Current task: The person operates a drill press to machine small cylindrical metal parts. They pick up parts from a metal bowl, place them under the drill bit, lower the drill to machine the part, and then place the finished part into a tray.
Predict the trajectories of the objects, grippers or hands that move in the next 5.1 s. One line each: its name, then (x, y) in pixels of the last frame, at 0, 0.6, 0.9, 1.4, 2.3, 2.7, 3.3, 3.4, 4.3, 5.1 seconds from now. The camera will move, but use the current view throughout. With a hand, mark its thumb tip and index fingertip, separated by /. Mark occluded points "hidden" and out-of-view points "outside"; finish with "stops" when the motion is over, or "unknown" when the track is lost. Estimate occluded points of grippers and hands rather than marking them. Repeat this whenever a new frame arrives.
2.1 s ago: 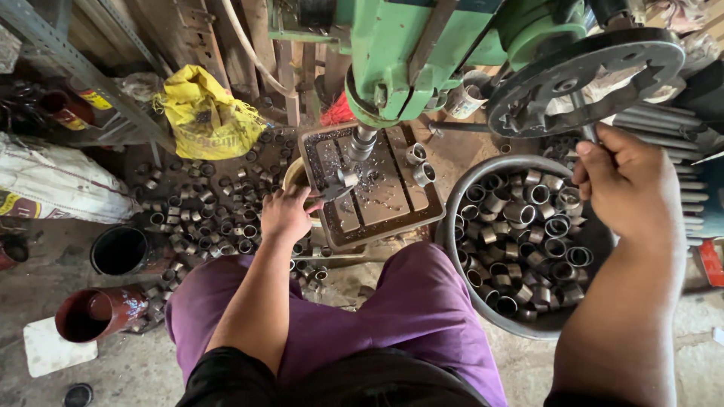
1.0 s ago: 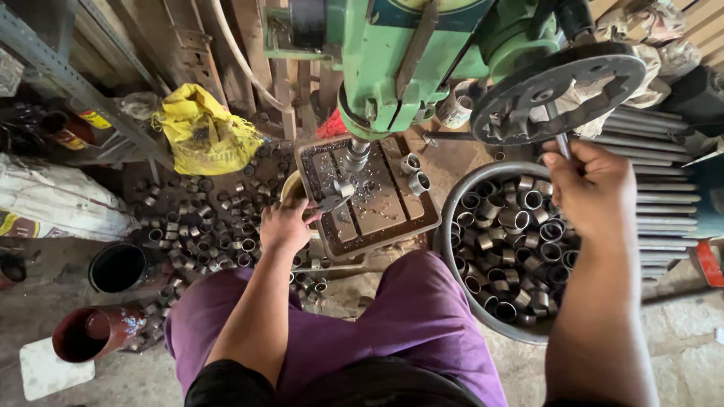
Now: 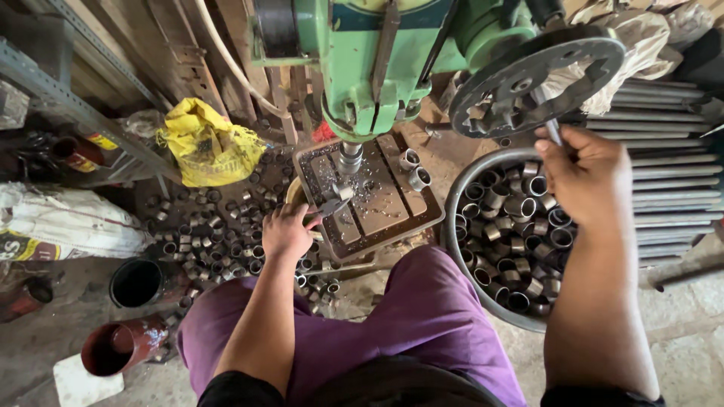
drill press feed handle with black knob: (551, 124) (514, 133) (532, 128) (505, 135) (499, 140) (501, 141) (510, 133) (500, 154) (517, 132) (573, 126)
right hand: (539, 146)/(536, 139) (511, 144)/(512, 137) (529, 150)/(527, 140) (503, 141)/(504, 132) (504, 141)/(503, 136) (502, 138)/(501, 150) (571, 22)/(550, 15) (569, 21)/(550, 13) (522, 147)/(520, 148) (611, 155)/(713, 113)

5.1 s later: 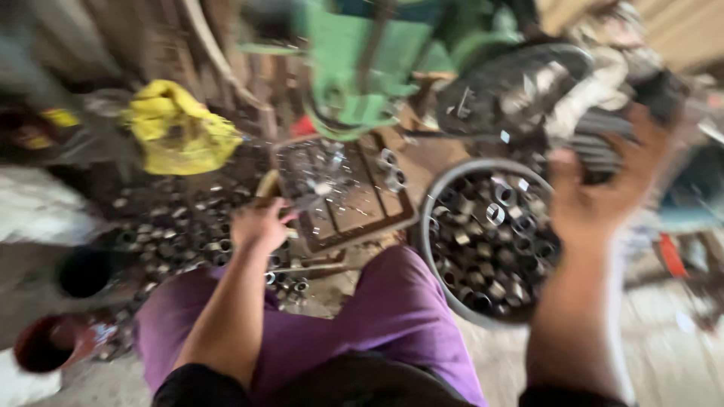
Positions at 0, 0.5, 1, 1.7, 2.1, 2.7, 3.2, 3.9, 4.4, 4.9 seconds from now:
drill press feed handle with black knob: (544, 122) (592, 117) (592, 117) (592, 117) (592, 117) (592, 117) (592, 117) (520, 142) (507, 137) (499, 129)
red-handled pliers: (303, 203) (267, 206) (206, 232) (275, 217) (332, 240) (341, 240) (318, 224) (302, 207) stops
small cylindrical metal sleeve: (324, 189) (286, 184) hidden hidden hidden hidden hidden hidden hidden hidden
small cylindrical metal sleeve: hidden hidden hidden (447, 214) (377, 223) (370, 225) (339, 206) (321, 190) stops
left hand: (292, 214)/(281, 207) (245, 227)/(247, 215) (206, 240)/(179, 228) (257, 254)/(266, 240) (314, 252)/(324, 242) (321, 252)/(325, 247) (306, 232)/(296, 220) (295, 216)/(285, 205) stops
right hand: (576, 157)/(663, 123) (518, 197)/(515, 196) (457, 232)/(462, 228) (460, 212)/(464, 204) (387, 212)/(388, 206) (375, 214)/(377, 213) (408, 205)/(411, 193) (525, 164)/(524, 151) (493, 154)/(491, 163) (486, 147)/(488, 168)

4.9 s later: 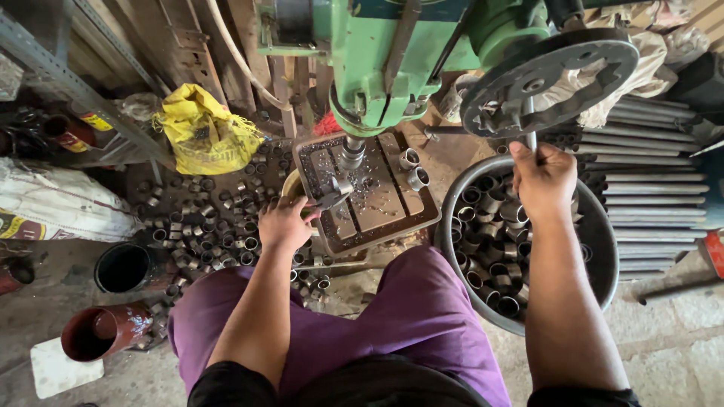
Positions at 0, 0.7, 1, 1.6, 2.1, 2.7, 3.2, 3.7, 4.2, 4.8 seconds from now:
drill press feed handle with black knob: (529, 127) (521, 136) (521, 137) (521, 132) (618, 83) (601, 99) (594, 95) (593, 100) (590, 99) hidden
red-handled pliers: (324, 203) (323, 205) (324, 205) (251, 186) (75, 228) (218, 189) (308, 208) (315, 198) (337, 209) (339, 205)
left hand: (317, 213)/(305, 203) (316, 215)/(307, 204) (317, 216)/(305, 205) (214, 207)/(221, 189) (104, 261)/(93, 257) (244, 232)/(233, 218) (314, 240)/(305, 218) (321, 227)/(311, 211) (326, 240)/(323, 230) (329, 243)/(334, 224)
right hand: (514, 144)/(516, 166) (509, 144)/(508, 163) (509, 143)/(507, 161) (501, 127)/(500, 145) (638, 85)/(638, 85) (617, 104)/(621, 105) (608, 108)/(610, 103) (605, 114)/(610, 108) (602, 118)/(606, 114) (543, 196)/(548, 196)

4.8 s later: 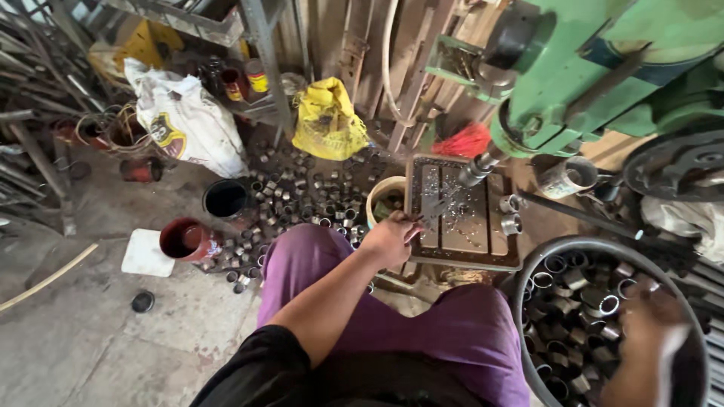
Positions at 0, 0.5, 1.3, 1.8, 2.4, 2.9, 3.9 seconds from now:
drill press feed handle with black knob: hidden hidden outside outside outside outside (690, 224)
red-handled pliers: (425, 216) (427, 233) (458, 277) (455, 278) (440, 257) (408, 214) (409, 209)
small cylindrical metal sleeve: hidden hidden (503, 274) (491, 265) (466, 253) (432, 202) (430, 200)
left hand: (403, 245)/(414, 231) (404, 253)/(412, 239) (424, 296)/(440, 275) (424, 293)/(443, 281) (404, 271)/(425, 248) (388, 221)/(396, 205) (401, 214)/(392, 203)
right hand: (630, 294)/(635, 296) (541, 347)/(550, 339) (520, 268)/(521, 261) (496, 259)/(499, 259) (501, 260)/(507, 249) (663, 290)/(684, 282) (674, 243)/(668, 238)

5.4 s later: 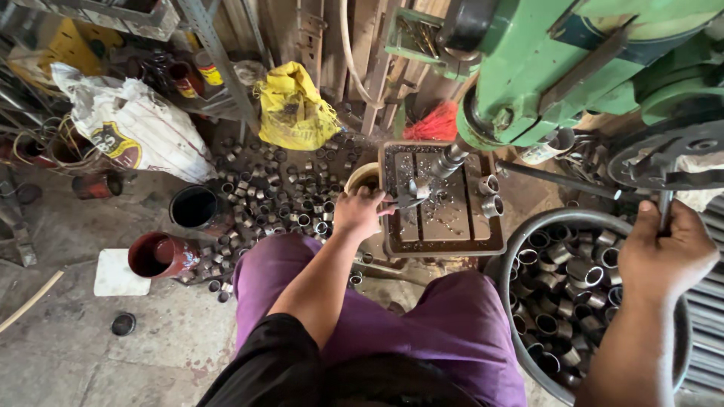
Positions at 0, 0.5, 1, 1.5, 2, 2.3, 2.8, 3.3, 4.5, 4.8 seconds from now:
drill press feed handle with black knob: (665, 201) (652, 197) (649, 195) (650, 190) (641, 191) (627, 206) (630, 197) (689, 198) outside outside
left hand: (393, 211)/(380, 198) (390, 211)/(381, 200) (391, 211)/(382, 200) (390, 209)/(383, 197) (390, 208)/(381, 200) (389, 211)/(382, 198) (388, 212)/(380, 200) (386, 216)/(380, 202) (391, 214)/(381, 200) (374, 211)/(370, 194)
right hand: (649, 218)/(648, 213) (636, 210)/(640, 204) (632, 204)/(641, 198) (628, 202)/(630, 197) (622, 196)/(616, 198) (684, 143)/(664, 139) outside (660, 216)/(655, 213) outside outside

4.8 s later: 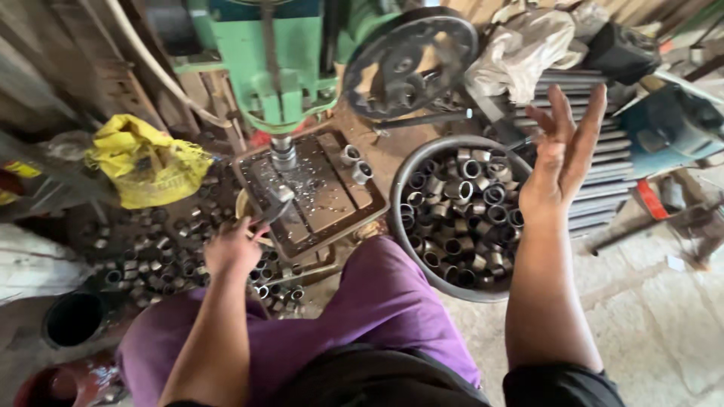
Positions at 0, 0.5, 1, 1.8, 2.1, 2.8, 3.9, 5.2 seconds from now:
drill press feed handle with black knob: (490, 73) (490, 73) (490, 73) (490, 73) (490, 73) (463, 112) (448, 116) (441, 114)
red-handled pliers: (270, 214) (238, 241) (242, 247) (328, 252) (286, 234) (271, 223) stops
small cylindrical metal sleeve: (283, 194) (261, 223) hidden hidden hidden hidden hidden hidden
small cylindrical metal sleeve: hidden (473, 202) (439, 195) (348, 224) (305, 211) (290, 199) stops
left hand: (258, 234)/(248, 221) (219, 266)/(218, 251) (227, 277)/(230, 259) (306, 279)/(317, 264) (268, 254)/(263, 245) (265, 232)/(251, 228) stops
right hand: (547, 147)/(597, 106) (461, 199)/(469, 191) (445, 189)/(447, 185) (365, 228)/(367, 214) (392, 203)/(388, 197) (466, 136)/(467, 110) (441, 129)/(443, 138) (433, 129)/(433, 133)

